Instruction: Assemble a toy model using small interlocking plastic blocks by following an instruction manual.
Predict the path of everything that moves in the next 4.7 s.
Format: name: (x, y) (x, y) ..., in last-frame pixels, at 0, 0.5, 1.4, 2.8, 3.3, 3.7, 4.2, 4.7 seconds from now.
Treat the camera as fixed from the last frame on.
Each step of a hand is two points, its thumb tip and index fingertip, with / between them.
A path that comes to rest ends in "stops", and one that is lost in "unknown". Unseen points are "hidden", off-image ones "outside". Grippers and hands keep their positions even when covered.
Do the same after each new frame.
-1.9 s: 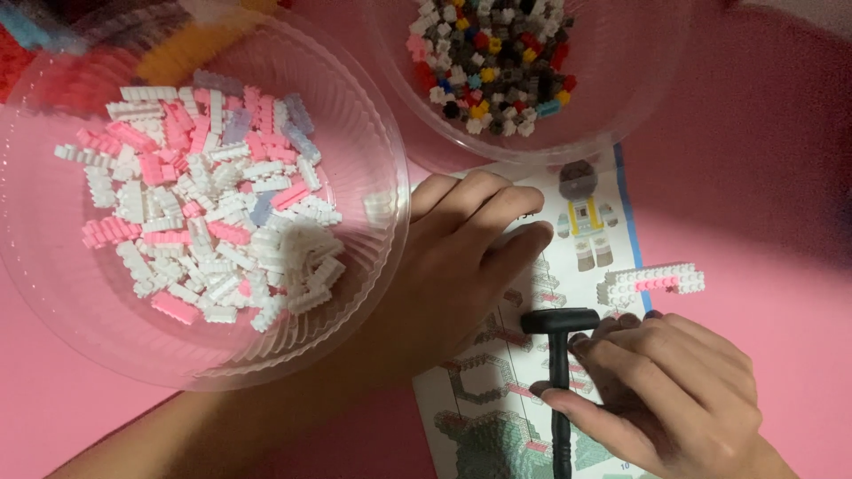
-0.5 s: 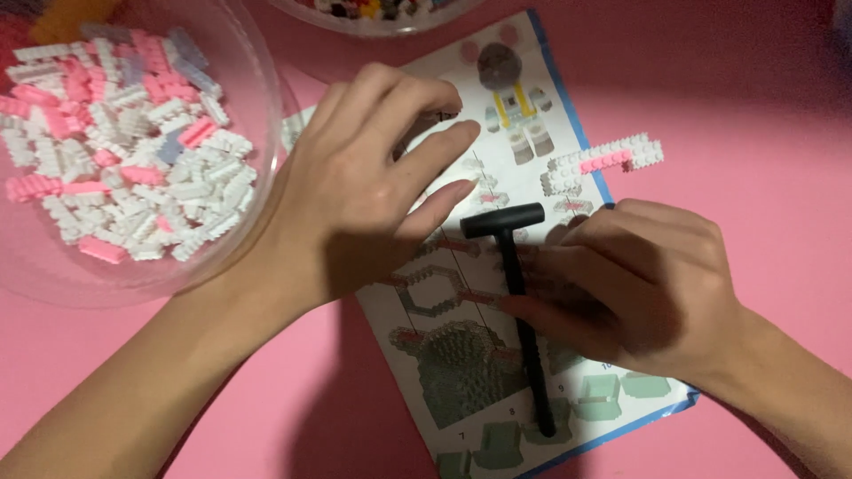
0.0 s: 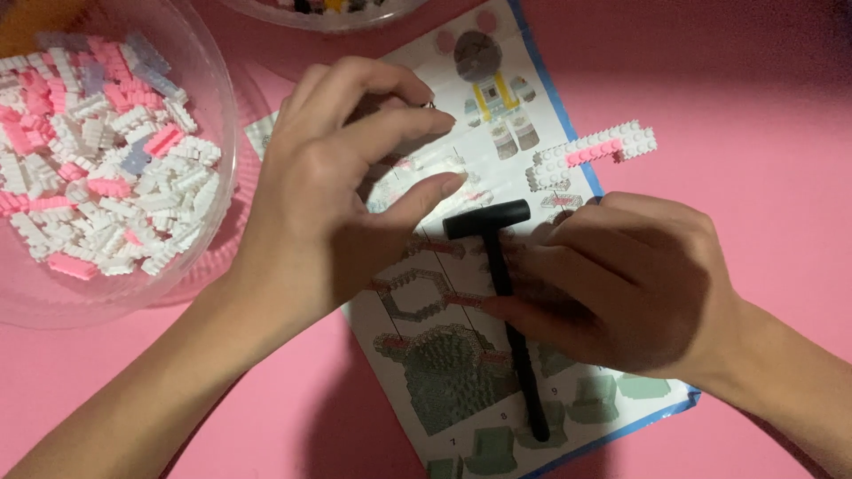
small pink brick: hidden hidden hidden (611, 180) (610, 170) (666, 129) (720, 99) (730, 135)
left hand: (462, 177)/(449, 128) (478, 175)/(440, 129) (406, 238)/(405, 201) (132, 85)/(125, 90) (182, 107)/(169, 93) (173, 119)/(134, 120) (156, 132)/(149, 137) (172, 113)/(160, 88)
right hand: (477, 301)/(525, 265) (466, 297)/(519, 266) (219, 112)/(241, 104) (603, 198)/(583, 171) (592, 192)/(579, 152) (651, 157)/(647, 112) (700, 117)/(707, 91) (719, 151)/(721, 122)

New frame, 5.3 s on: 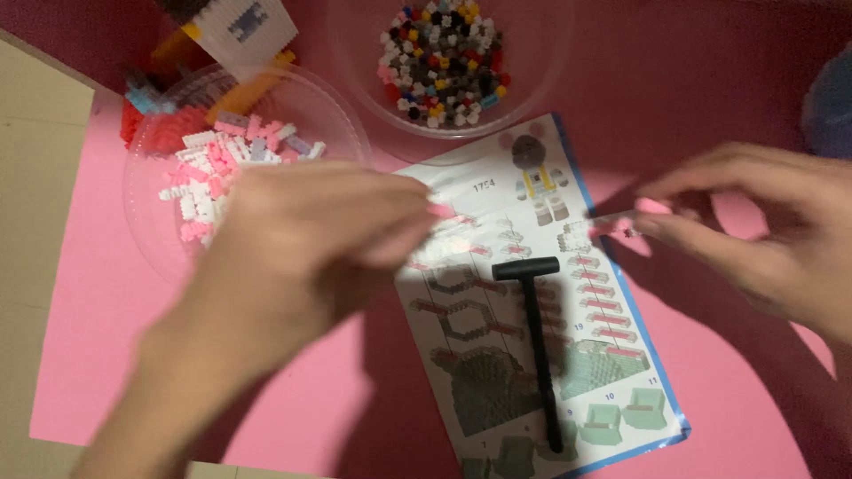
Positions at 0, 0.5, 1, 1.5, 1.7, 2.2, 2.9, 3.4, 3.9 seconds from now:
small pink brick: (652, 206) (577, 177) (539, 201) (537, 206) (531, 207) (524, 213) (506, 215) (511, 209) (511, 218)
small pink brick: (441, 212) (481, 207) (510, 203) (514, 210) (515, 208) (510, 213) hidden hidden hidden
left hand: (432, 214)/(426, 242) (488, 203)/(481, 223) (482, 206)/(488, 198) (507, 210)/(483, 223) (513, 219)/(497, 221) (509, 225)/(506, 222) (502, 233)/(487, 240) (482, 209)/(454, 241) (497, 215)/(458, 241)
right hand: (632, 215)/(642, 193) (565, 189)/(570, 176) (518, 230)/(518, 185) (546, 217)/(537, 200) (541, 216)/(534, 200) (536, 221)/(530, 203) (521, 228)/(513, 206) (525, 207)/(541, 198) (530, 217)/(559, 211)

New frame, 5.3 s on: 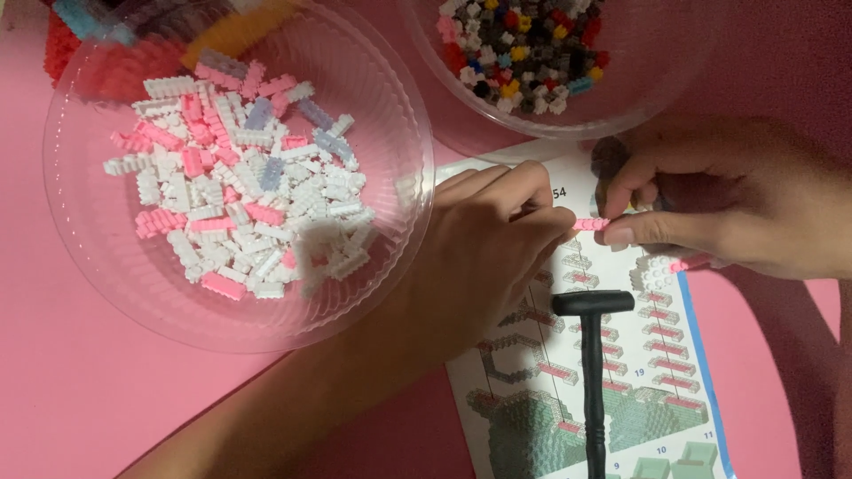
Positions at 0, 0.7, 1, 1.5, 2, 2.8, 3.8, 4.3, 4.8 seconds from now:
small pink brick: (592, 225) (601, 221) (595, 221) (592, 227) (592, 224) (581, 240) stops
small white brick: hidden hidden hidden hidden hidden hidden hidden (409, 343) (393, 365)
left hand: (545, 218)/(517, 262) (536, 216)/(540, 243) (532, 224)/(529, 237) (544, 214)/(526, 243) (540, 212)/(521, 242) (628, 316)/(593, 325) (218, 324)/(197, 295) (396, 343)/(399, 308) (373, 363)/(386, 357)
right hand: (608, 241)/(608, 225) (612, 237)/(614, 223) (609, 246)/(611, 224) (611, 249)/(615, 230) (615, 251)/(616, 227) (625, 253)/(619, 233) (304, 164)/(317, 142) (391, 382)/(412, 393) (347, 138)/(384, 129)

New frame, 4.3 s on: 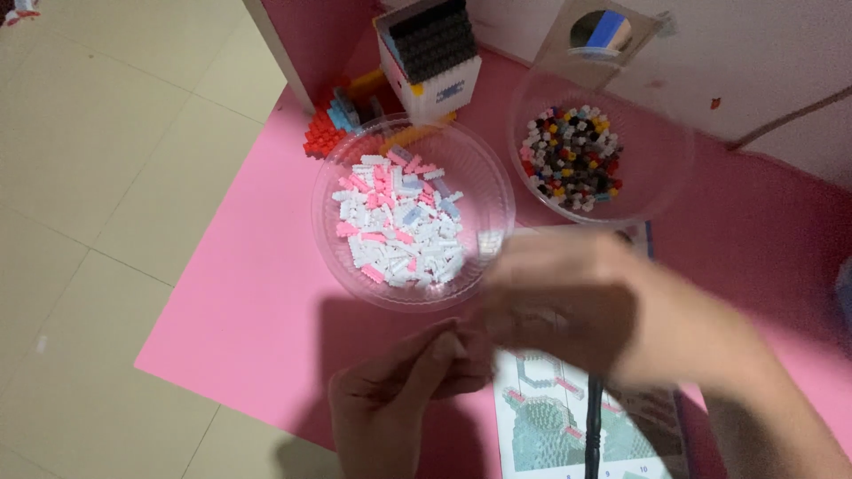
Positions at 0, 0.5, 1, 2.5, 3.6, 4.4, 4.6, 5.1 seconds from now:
small white brick: (459, 349) (430, 378) (458, 372) hidden hidden hidden hidden hidden
left hand: (451, 346)/(456, 321) (416, 372)/(425, 371) (460, 381)/(466, 361) (533, 360)/(567, 321) (392, 366)/(385, 356) (456, 420)/(443, 437) (452, 412)/(435, 446) (460, 416)/(449, 423)
right hand: (479, 333)/(484, 350) (434, 196)/(461, 195) (452, 186)/(456, 198) (606, 330)/(597, 301) (431, 256)/(443, 236) (435, 232)/(426, 225) (442, 236)/(438, 233) (437, 271)/(463, 264)

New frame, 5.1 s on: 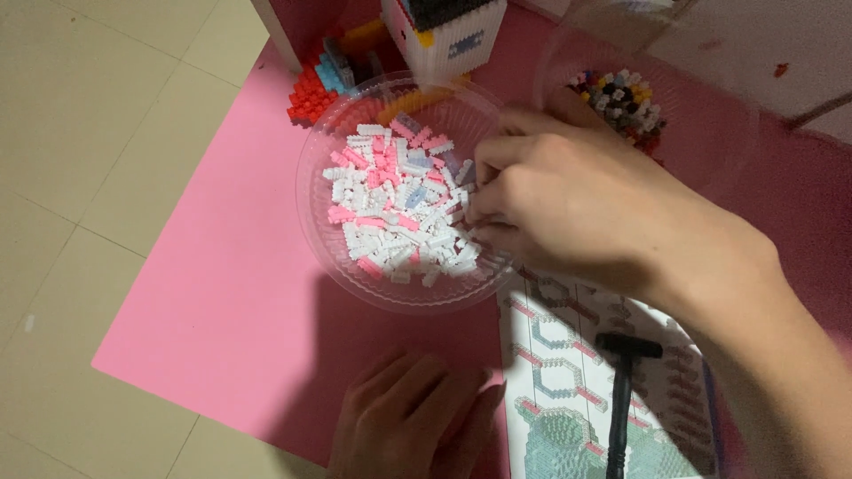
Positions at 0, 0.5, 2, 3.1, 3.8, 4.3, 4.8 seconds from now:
small white brick: hidden hidden (617, 261) (606, 275) hidden hidden hidden
left hand: (499, 381)/(486, 389) (467, 366)/(458, 325) (475, 378)/(465, 359) (424, 240)/(458, 269) (551, 285)/(572, 272) (602, 270)/(601, 260) (597, 264)/(603, 252)
right hand: (471, 238)/(497, 231) (473, 262)/(476, 257) (635, 281)/(628, 267) (620, 289)/(609, 274) (642, 273)/(630, 253) (636, 267)/(636, 246) (632, 261)/(630, 237)

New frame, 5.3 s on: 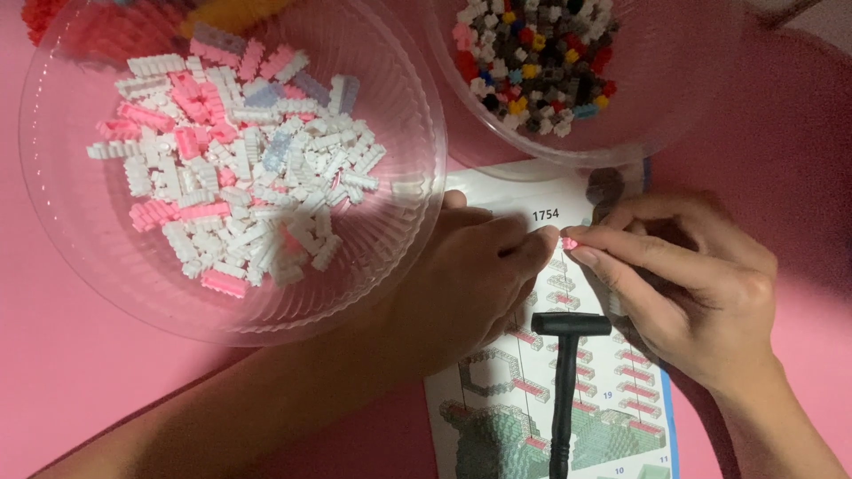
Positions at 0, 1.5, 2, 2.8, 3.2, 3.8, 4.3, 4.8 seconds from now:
white and pink block assembly: hidden hidden hidden hidden hidden hidden (718, 285) (656, 285)
small pink brick: (570, 243) (571, 242) (571, 242) (561, 234) (573, 230) (594, 222) stops
left hand: (548, 268)/(553, 245) (554, 253)/(553, 237) (555, 252)/(550, 242) (549, 256)/(534, 272) (554, 272)/(534, 281) (528, 256)/(603, 158) (598, 261)/(639, 167) (634, 297)/(614, 268)
right hand: (577, 250)/(576, 225) (576, 244)/(581, 225) (577, 243)/(584, 228) (569, 227)/(566, 223) (583, 255)/(552, 218) (607, 232)/(602, 201) (597, 271)/(605, 237) (670, 296)/(694, 261)

